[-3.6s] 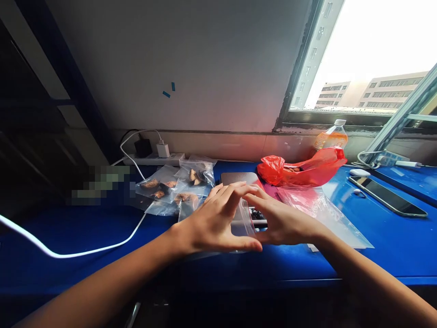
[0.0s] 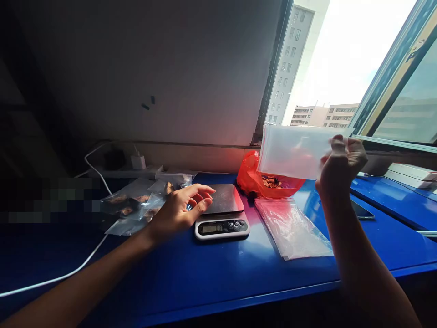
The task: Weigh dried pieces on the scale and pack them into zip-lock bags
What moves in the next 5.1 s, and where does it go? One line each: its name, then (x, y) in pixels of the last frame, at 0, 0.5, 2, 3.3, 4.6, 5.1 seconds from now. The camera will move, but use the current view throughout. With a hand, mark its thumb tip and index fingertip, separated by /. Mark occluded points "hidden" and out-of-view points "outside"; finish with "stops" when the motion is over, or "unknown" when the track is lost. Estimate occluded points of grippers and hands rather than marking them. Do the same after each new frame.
clear zip-lock bag: (300, 152) (254, 179) (231, 292) (251, 285) (214, 259) (330, 256)
left hand: (212, 202)/(214, 196) (224, 216)/(222, 209) (215, 227)/(212, 232) (208, 234)/(204, 245) (199, 205)/(195, 209) (174, 183)/(160, 177)
right hand: (332, 140)/(326, 145) (286, 158)/(285, 168) (227, 228)/(222, 218) (231, 224)/(226, 223) (232, 207)/(229, 208) (312, 206)/(307, 202)

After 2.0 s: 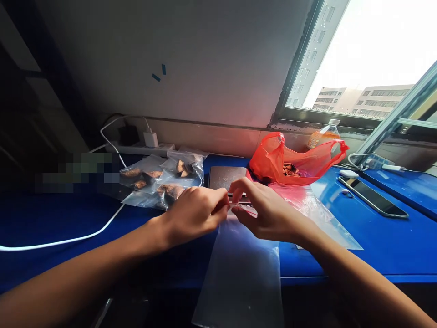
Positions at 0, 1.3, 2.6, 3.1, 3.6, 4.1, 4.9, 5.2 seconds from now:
clear zip-lock bag: (240, 269) (262, 265) (225, 237) (353, 248) (318, 221) stops
clear zip-lock bag: (184, 167) (184, 167) (184, 167) (183, 168) (190, 180) (206, 208) (216, 222) (216, 223)
left hand: (226, 207)/(223, 211) (219, 212)/(215, 222) (211, 182)/(206, 187) (184, 161)/(170, 154) (189, 168)/(188, 134) (207, 196)/(228, 168) (214, 208)/(234, 187) (215, 211)/(238, 193)
right hand: (238, 208)/(234, 197) (242, 205)/(238, 203) (247, 187)/(242, 188) (336, 195)/(328, 190) (308, 147)/(310, 142) (235, 189)/(230, 187) (236, 188)/(232, 185) (240, 195)/(235, 183)

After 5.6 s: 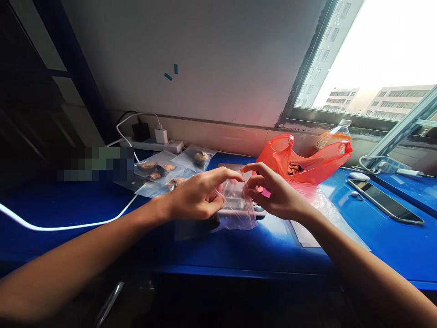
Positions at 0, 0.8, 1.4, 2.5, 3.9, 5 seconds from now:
clear zip-lock bag: (218, 208) (219, 206) (219, 208) (214, 203) (213, 206) (210, 224)
left hand: (219, 199)/(242, 183) (216, 195)/(241, 175) (217, 199)/(243, 177) (214, 190)/(235, 168) (224, 194)/(242, 182) (232, 201)/(237, 203)
right hand: (249, 195)/(242, 176) (250, 196)/(240, 176) (248, 190)/(242, 174) (240, 204)/(238, 189) (234, 197)/(239, 206) (236, 208)/(240, 213)

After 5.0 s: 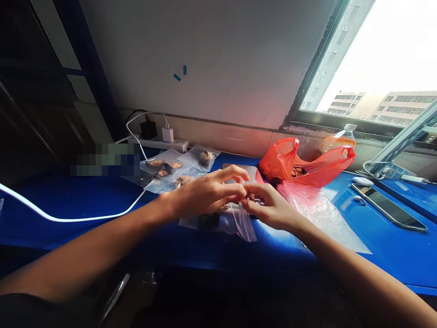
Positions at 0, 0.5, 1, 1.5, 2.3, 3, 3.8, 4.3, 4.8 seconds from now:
clear zip-lock bag: (218, 220) (222, 217) (221, 220) (213, 236) (221, 240) (242, 227) (333, 114) (378, 169) (315, 158)
left hand: (239, 199)/(243, 202) (239, 195)/(240, 199) (239, 196)/(237, 192) (238, 192)/(228, 192) (230, 188)/(222, 188) (221, 183)/(212, 185) (323, 71)/(321, 78) (293, 160)/(298, 139) (279, 157)/(305, 129)
right hand: (241, 207)/(246, 211) (241, 202)/(244, 207) (251, 199)/(250, 202) (249, 203)/(248, 208) (244, 191)/(249, 206) (262, 166)/(265, 185) (333, 182)/(310, 180) (368, 184)/(376, 180) (337, 162)/(335, 152)

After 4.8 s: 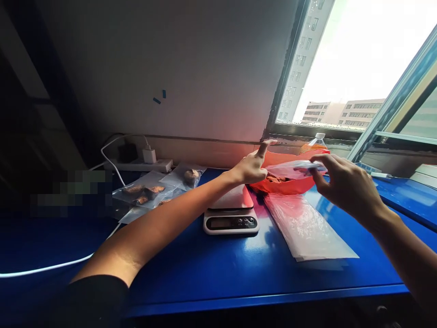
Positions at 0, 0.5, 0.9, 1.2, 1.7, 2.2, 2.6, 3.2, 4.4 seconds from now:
clear zip-lock bag: (295, 169) (293, 155) (308, 113) (219, 166) (220, 203) (231, 241) (230, 232) (217, 239) (223, 262)
left hand: (262, 171)/(281, 143) (237, 200)/(242, 172) (197, 186)/(202, 178) (188, 182)/(194, 188) (191, 187)/(189, 183) (199, 206)/(200, 187) (196, 200)/(195, 204) (194, 204)/(192, 207) (204, 211)/(203, 212)
right hand: (313, 172)/(311, 162) (311, 144)/(310, 141) (335, 128)/(330, 122) (243, 168)/(246, 169) (253, 171)/(250, 174) (225, 199)/(230, 180) (232, 191)/(236, 173) (228, 195)/(231, 179) (224, 212)/(213, 203)

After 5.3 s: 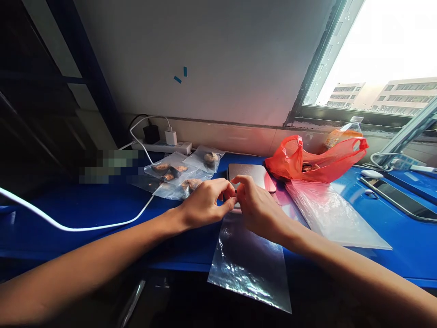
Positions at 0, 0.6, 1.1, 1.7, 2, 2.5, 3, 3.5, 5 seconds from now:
clear zip-lock bag: (250, 255) (248, 256) (247, 245) (244, 241) (241, 245) (238, 238) (232, 240) (224, 238) (210, 241)
left hand: (236, 199)/(232, 203) (232, 199)/(228, 204) (233, 194)/(232, 198) (230, 194)/(230, 195) (234, 197)/(233, 199) (231, 194)/(231, 196) (231, 195)/(231, 196) (231, 194)/(230, 194) (226, 193)/(226, 195)
right hand: (240, 204)/(232, 188) (240, 201)/(230, 188) (242, 195)/(237, 188) (244, 195)/(238, 188) (241, 196)/(235, 190) (247, 196)/(238, 184) (241, 197)/(235, 185) (245, 196)/(236, 188) (247, 196)/(238, 181)

